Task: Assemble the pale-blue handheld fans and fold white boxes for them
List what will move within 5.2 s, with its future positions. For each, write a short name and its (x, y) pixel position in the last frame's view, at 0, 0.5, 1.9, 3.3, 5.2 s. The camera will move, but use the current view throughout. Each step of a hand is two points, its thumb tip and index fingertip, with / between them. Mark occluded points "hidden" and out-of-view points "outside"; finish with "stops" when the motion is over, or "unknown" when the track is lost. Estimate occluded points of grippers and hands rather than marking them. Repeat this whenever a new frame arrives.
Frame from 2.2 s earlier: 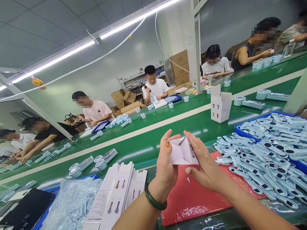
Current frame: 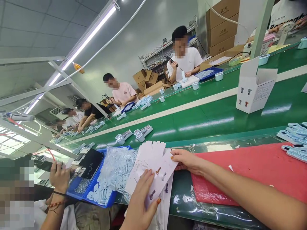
white folding box: (153, 169) (181, 158) (272, 136) (239, 140) (268, 76)
white folding box: hidden hidden hidden (164, 162) (174, 163)
left hand: (153, 193)/(152, 172) (168, 148)/(168, 137) (273, 155)/(292, 123) (225, 125)/(223, 108) (157, 176)/(159, 160)
right hand: (168, 159)/(168, 158) (196, 167)/(188, 152) outside (249, 159)/(258, 119) (187, 170)/(177, 162)

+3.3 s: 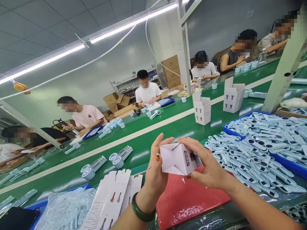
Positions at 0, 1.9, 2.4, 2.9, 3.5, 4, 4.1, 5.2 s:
white folding box: (178, 158) (206, 104) stops
white folding box: (111, 198) (122, 195) (183, 162) (214, 145) (208, 159) (229, 162) (233, 162) (194, 178)
left hand: (160, 150)/(163, 135) (117, 220)/(119, 196) unknown
right hand: (182, 174)/(180, 142) (146, 199)/(138, 192) (170, 170)/(173, 170) (201, 161)/(202, 142) (205, 167)/(198, 158) (200, 163)/(196, 161) (205, 164)/(194, 152) (181, 193)/(187, 159)

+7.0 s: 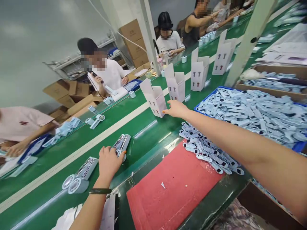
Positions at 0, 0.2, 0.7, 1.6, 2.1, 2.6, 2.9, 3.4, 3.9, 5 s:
white folding box: (155, 100) (169, 91) stops
pale-blue handheld fan: (122, 146) (126, 148) (139, 169) (164, 189) (174, 193) (179, 196) (183, 187) (153, 119) (175, 115) (175, 115)
pale-blue handheld fan: (117, 144) (117, 144) (117, 144) (117, 144) (117, 144) (117, 144) (117, 144) (117, 144) (146, 158) (172, 209)
pale-blue fan handle cover: hidden hidden (184, 163) (172, 183) (178, 189) (182, 193) (186, 183) (156, 121) (178, 116) (178, 116)
pale-blue fan handle cover: hidden hidden hidden hidden hidden hidden hidden (186, 146) (187, 192) (179, 216)
left hand: (124, 151)/(119, 151) (124, 153)/(122, 150) (139, 168)/(138, 163) (168, 179)/(170, 179) (173, 193)/(177, 189) (172, 192)/(176, 187) (162, 180)/(168, 174) (150, 122)/(151, 112) (140, 162)/(142, 155) (173, 197)/(173, 191)
right hand: (163, 112)/(167, 105) (183, 138)/(184, 136) (184, 161)/(185, 163) (175, 177)/(172, 179) (180, 189)/(171, 180) (178, 190)/(172, 181) (185, 171)/(180, 161) (185, 148)/(183, 148) (186, 178)/(177, 177) (175, 190)/(172, 187)

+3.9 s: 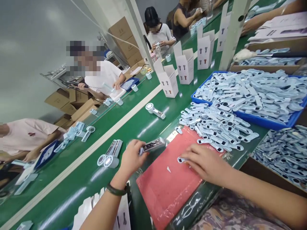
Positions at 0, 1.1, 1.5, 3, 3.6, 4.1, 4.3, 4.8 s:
pale-blue handheld fan: (150, 146) (174, 177) (180, 183) (153, 116) stops
pale-blue handheld fan: (113, 155) (113, 155) (113, 155) (127, 140) (175, 169) (175, 169) (175, 167) (188, 175)
pale-blue fan handle cover: (184, 160) (178, 177) (184, 182) (156, 117) stops
pale-blue fan handle cover: hidden hidden hidden (179, 156) (195, 147) (180, 166) (179, 165) (192, 173)
left hand: (145, 152)/(146, 146) (178, 177)/(177, 172) (177, 181)/(181, 176) (129, 147)/(123, 145) (166, 170)/(168, 163) (176, 166)/(179, 162) (174, 166)/(177, 163) (181, 178)/(184, 173)
right hand: (188, 159)/(180, 159) (180, 171)/(177, 169) (182, 176)/(174, 169) (182, 160)/(177, 158) (192, 144)/(184, 141) (184, 164)/(181, 163) (182, 161)/(180, 163) (188, 174)/(178, 166)

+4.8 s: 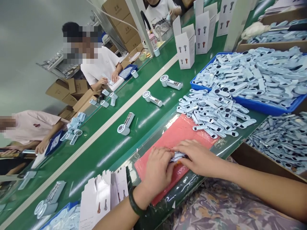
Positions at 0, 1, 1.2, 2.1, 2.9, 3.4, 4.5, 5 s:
pale-blue handheld fan: (175, 157) (147, 102) stops
pale-blue handheld fan: (126, 124) (130, 116) (129, 124) (169, 160) (174, 167) (177, 165) (176, 166) (142, 119)
pale-blue fan handle cover: (178, 155) (151, 102) stops
pale-blue fan handle cover: hidden (179, 144) (178, 148) (174, 154) (177, 163) (178, 161) (178, 164) (147, 120)
left hand: (174, 162)/(176, 158) (136, 117)/(132, 108) (131, 130)/(128, 129) (173, 158)/(174, 155) (176, 171)/(177, 162) (174, 168)/(179, 164) (177, 171)/(179, 159) (138, 117)/(142, 117)
right hand: (180, 158)/(171, 152) (179, 144)/(174, 143) (180, 148)/(176, 144) (179, 149)/(183, 154) (180, 165)/(172, 157) (181, 165)/(172, 158) (184, 167)/(177, 160) (205, 135)/(205, 135)

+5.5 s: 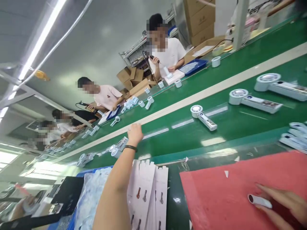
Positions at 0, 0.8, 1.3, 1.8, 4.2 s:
pale-blue handheld fan: (120, 147) (225, 164) (274, 195) (296, 216) (251, 102)
pale-blue handheld fan: hidden (129, 146) (129, 146) (129, 146) (163, 128)
pale-blue fan handle cover: outside outside outside outside (260, 106)
left hand: (156, 129)/(153, 123) (211, 164)/(209, 157) (278, 200)/(274, 191) (272, 213)/(283, 206) (165, 130)/(163, 128)

